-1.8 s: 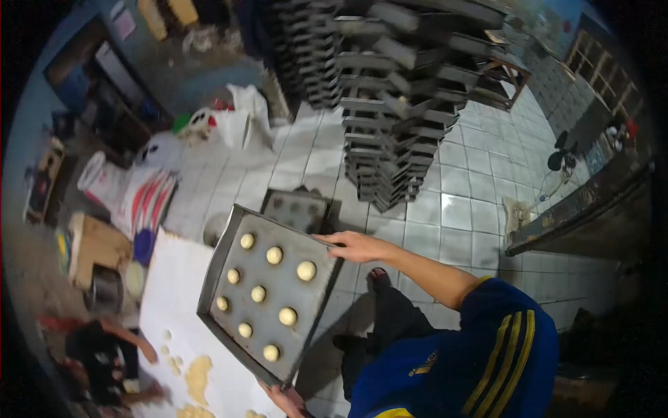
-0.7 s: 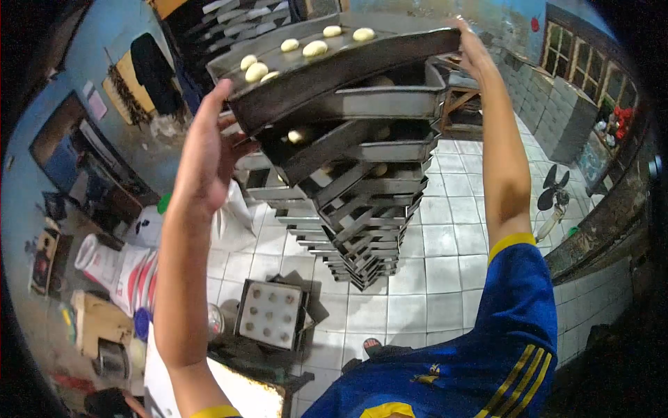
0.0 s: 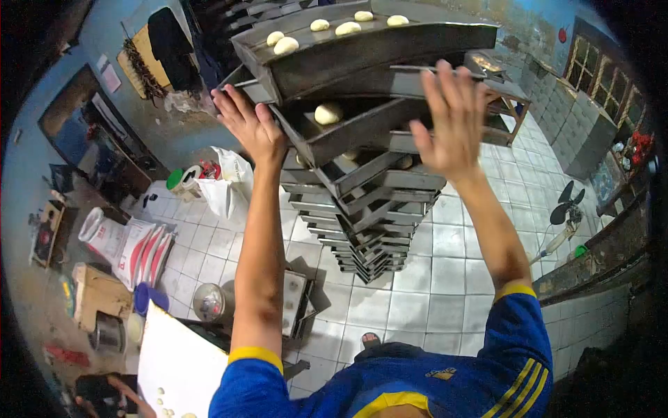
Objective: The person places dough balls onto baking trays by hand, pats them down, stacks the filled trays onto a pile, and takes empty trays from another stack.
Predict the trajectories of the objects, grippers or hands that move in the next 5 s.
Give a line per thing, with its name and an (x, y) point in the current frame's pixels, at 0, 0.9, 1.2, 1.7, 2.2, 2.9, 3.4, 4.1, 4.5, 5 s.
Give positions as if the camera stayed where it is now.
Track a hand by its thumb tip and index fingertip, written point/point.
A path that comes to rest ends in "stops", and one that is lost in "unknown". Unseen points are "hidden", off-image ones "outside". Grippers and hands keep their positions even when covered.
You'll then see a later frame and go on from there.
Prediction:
stained metal baking tray: hidden hidden hidden hidden hidden outside (221, 384) (213, 388) stops
dough ball: hidden hidden hidden hidden hidden (168, 415) (168, 415) (166, 413) (165, 412) (193, 390)
dough ball: hidden hidden hidden hidden hidden (166, 406) (166, 406) (163, 406) (160, 400) (201, 371)
right hand: (410, 122)/(421, 74) outside unknown

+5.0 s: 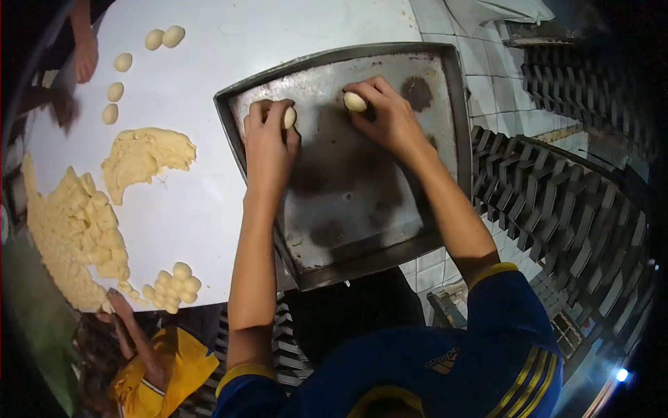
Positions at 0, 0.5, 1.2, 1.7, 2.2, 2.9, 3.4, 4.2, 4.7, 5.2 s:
dough ball: (355, 101) (342, 107) (352, 104) stops
dough ball: (155, 40) (155, 40) (155, 40) (155, 40) (155, 40) (155, 40) (243, 37) (430, 95) hidden hidden
dough ball: (173, 37) (173, 37) (173, 37) (173, 37) (173, 37) (171, 34) (169, 32) (435, 156) (427, 155) (419, 153)
left hand: (291, 129)/(290, 105) (308, 125)/(292, 89) (287, 182)/(267, 158) (290, 165)/(284, 173) (270, 346)/(272, 345) (211, 314)/(208, 301) (161, 46)/(165, 18) (415, 98)/(440, 102) (425, 118)/(450, 97) (426, 117)/(450, 97)
right hand: (356, 117)/(349, 89) (335, 118)/(336, 78) (375, 110)/(355, 86) (306, 137)/(297, 115) (271, 141)/(253, 114) (153, 57)/(158, 17) (156, 50)/(168, 28) (432, 167)/(448, 149) (411, 165)/(435, 138) (420, 159)/(435, 133)

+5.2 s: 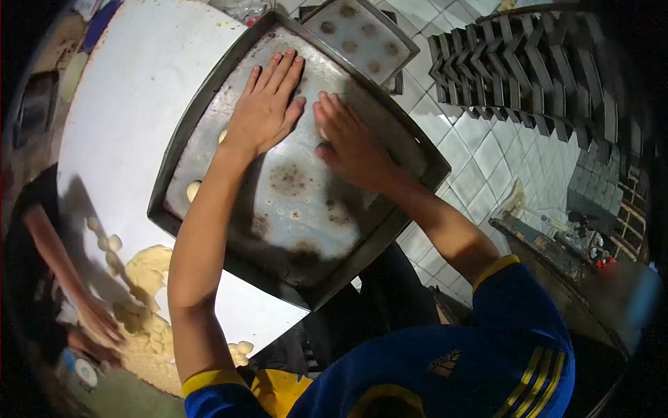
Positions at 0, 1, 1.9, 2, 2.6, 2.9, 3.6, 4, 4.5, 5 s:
dough ball: hidden (111, 258) (234, 266) (254, 247) (286, 180) (289, 175) (283, 180) (283, 179) (289, 177) (285, 184)
dough ball: hidden hidden (228, 282) (249, 271) (249, 231) (244, 234) (241, 236) (244, 230) (247, 230) hidden
left hand: (297, 98)/(302, 59) (117, 262)/(105, 251) (243, 289)/(220, 263) (260, 274)/(228, 246) (263, 239)/(241, 225) (253, 238)/(236, 227) (245, 239)/(229, 234) (248, 236)/(230, 230) (255, 235)/(235, 224) (263, 220)/(230, 208)
right hand: (318, 143)/(316, 106) (210, 223)/(214, 216) (224, 291)/(208, 260) (245, 272)/(235, 243) (290, 198)/(269, 178) (294, 191)/(270, 175) (288, 201)/(258, 181) (285, 197)/(258, 179) (293, 190)/(269, 179) (285, 200)/(258, 174)

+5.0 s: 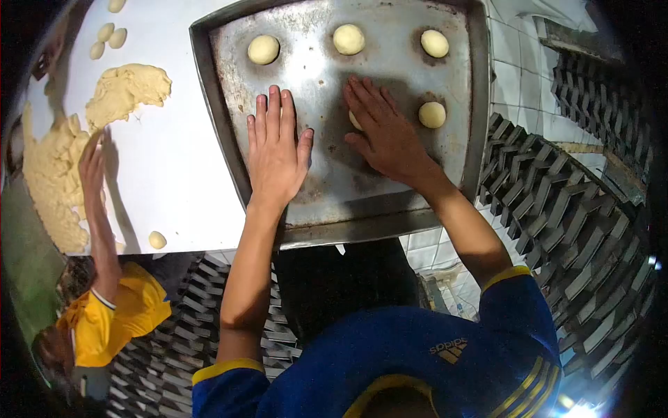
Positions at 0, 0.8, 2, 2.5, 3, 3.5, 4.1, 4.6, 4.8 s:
dough ball: hidden hidden (75, 43) (305, 228) (365, 194) hidden hidden (363, 209) (366, 212)
dough ball: hidden hidden (88, 55) (297, 226) (301, 203) (303, 200) (306, 198) (297, 196) (297, 196)
left hand: (306, 131)/(285, 92) (302, 146)/(281, 103) (79, 47)/(76, 39) (311, 236)/(311, 197) (302, 219)/(299, 190) (317, 207)/(310, 171) (317, 227)/(315, 190) (376, 218)/(363, 185) (373, 213)/(362, 190)
right hand: (348, 131)/(349, 88) (354, 136)/(340, 96) (281, 166)/(276, 137) (311, 235)/(316, 204) (372, 206)/(364, 184) (361, 215)/(339, 186) (366, 215)/(344, 187) (398, 209)/(364, 152) (418, 203)/(392, 144)

